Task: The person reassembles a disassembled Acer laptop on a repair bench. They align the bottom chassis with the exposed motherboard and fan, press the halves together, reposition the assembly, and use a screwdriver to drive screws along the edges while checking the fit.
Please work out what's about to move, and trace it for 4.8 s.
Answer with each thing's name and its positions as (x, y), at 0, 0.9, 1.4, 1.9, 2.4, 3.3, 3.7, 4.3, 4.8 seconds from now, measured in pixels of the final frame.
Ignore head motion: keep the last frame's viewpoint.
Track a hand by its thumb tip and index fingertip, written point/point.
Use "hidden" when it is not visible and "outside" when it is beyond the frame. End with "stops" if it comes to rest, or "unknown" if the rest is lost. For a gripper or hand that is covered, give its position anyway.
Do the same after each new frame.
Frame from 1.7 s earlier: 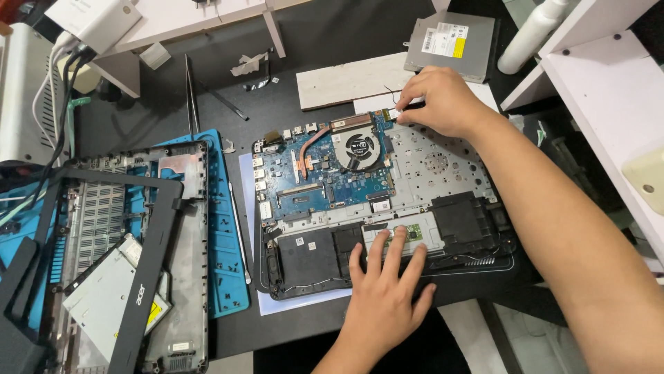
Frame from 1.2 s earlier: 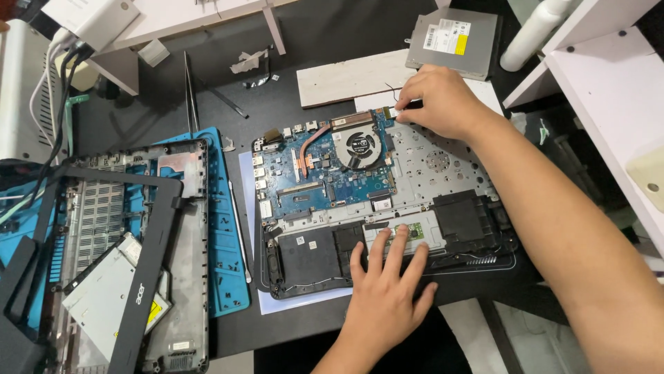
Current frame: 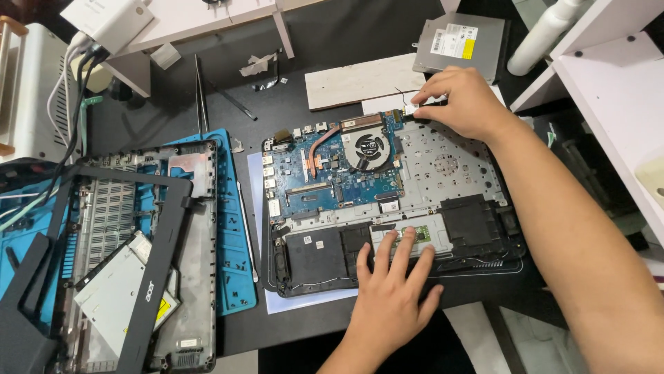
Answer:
left hand: (439, 290)/(428, 250) (439, 289)/(428, 249) (439, 289)/(429, 250) (435, 269)/(418, 220) (402, 192)/(362, 147) (403, 191)/(363, 144) (403, 192)/(363, 144) (392, 298)/(371, 252) (261, 309)/(254, 293)
right hand: (417, 116)/(416, 102) (412, 117)/(410, 108) (411, 117)/(407, 110) (412, 120)/(406, 110) (411, 119)/(406, 112) (423, 111)/(420, 103) (420, 113)/(419, 107) (430, 122)/(414, 101) (423, 300)/(425, 281)

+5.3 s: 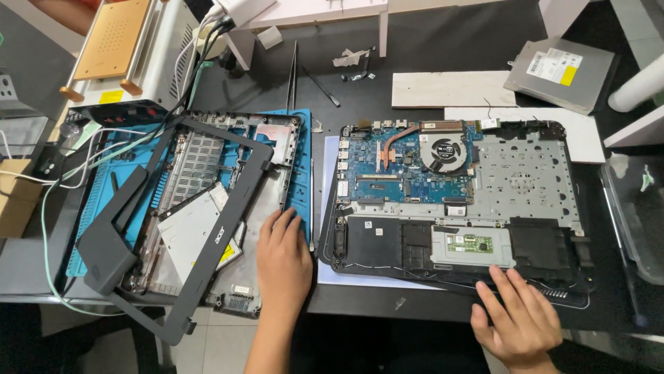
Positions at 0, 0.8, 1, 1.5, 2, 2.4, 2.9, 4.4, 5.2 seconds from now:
long screwdriver with black and blue handle: (629, 270) (629, 270) (629, 270) (629, 270) (629, 270) (629, 270) (629, 270) (572, 318) (552, 324)
left hand: (299, 233)/(297, 218) (275, 240)/(281, 234) (279, 245)/(281, 246) (285, 232)/(285, 234) (284, 208)/(283, 212) (292, 211)/(294, 207) (297, 203)/(293, 199) (436, 289)/(428, 280) (425, 288)/(419, 282)
right hand: (479, 300)/(481, 282) (480, 303)/(484, 288) (480, 303)/(484, 288) (480, 303)/(483, 287) (480, 302)/(481, 286) (478, 303)/(481, 286) (477, 304)/(478, 285) (618, 332)/(621, 315) (586, 334)/(593, 318)

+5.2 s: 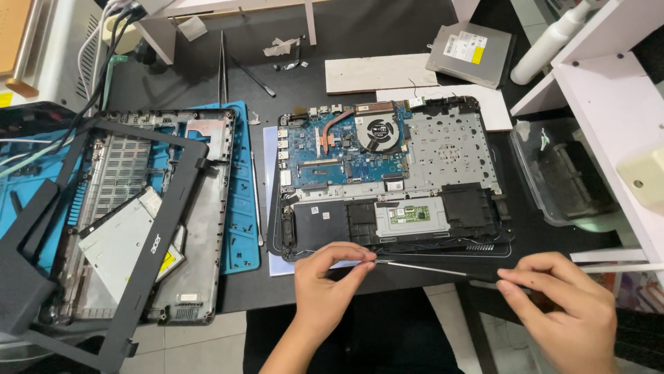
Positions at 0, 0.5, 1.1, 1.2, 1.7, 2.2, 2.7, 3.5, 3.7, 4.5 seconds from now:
small white-labelled wireless card: (416, 103) (416, 103) (416, 103) (416, 103) hidden hidden hidden (421, 99) (419, 100) (428, 91)
long screwdriver with black and blue handle: (477, 276) (478, 276) (519, 247) (543, 236) (566, 102) (495, 55) (497, 53) (516, 170) (516, 188) (501, 194)
left hand: (370, 262)/(363, 257) (372, 260)/(368, 255) (396, 250)/(383, 204) (388, 217)/(383, 185) (431, 136)/(415, 95) (433, 137)/(416, 97) (416, 116)/(419, 105) (411, 106)/(419, 98) (409, 109)/(416, 95) (430, 156)/(423, 135)
right hand: (504, 279)/(508, 265) (534, 282)/(544, 263) (591, 246)/(594, 254) (614, 242)/(617, 247) (644, 98)/(646, 102) (524, 23)/(530, 27) (524, 19)/(529, 23) (585, 173)/(581, 176) (585, 194)/(579, 197) (558, 194)/(561, 194)

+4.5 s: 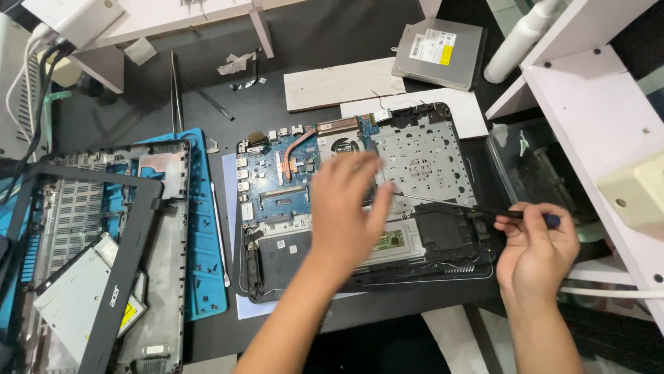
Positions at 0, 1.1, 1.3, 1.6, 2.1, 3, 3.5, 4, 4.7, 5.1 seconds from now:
long screwdriver with black and blue handle: (477, 209) (466, 203) (463, 202) (462, 203) (463, 192) (442, 195) stops
left hand: (390, 186)/(381, 163) (373, 143)/(379, 116) (378, 144)/(379, 117) (379, 143)/(378, 118) (357, 153)/(357, 125) (354, 159)/(349, 128) stops
right hand: (535, 208)/(538, 207) (513, 197)/(520, 191) (514, 196)/(522, 189) (515, 196)/(523, 189) (514, 197)/(524, 187) (391, 136)/(388, 109) (386, 126)/(383, 111) stops

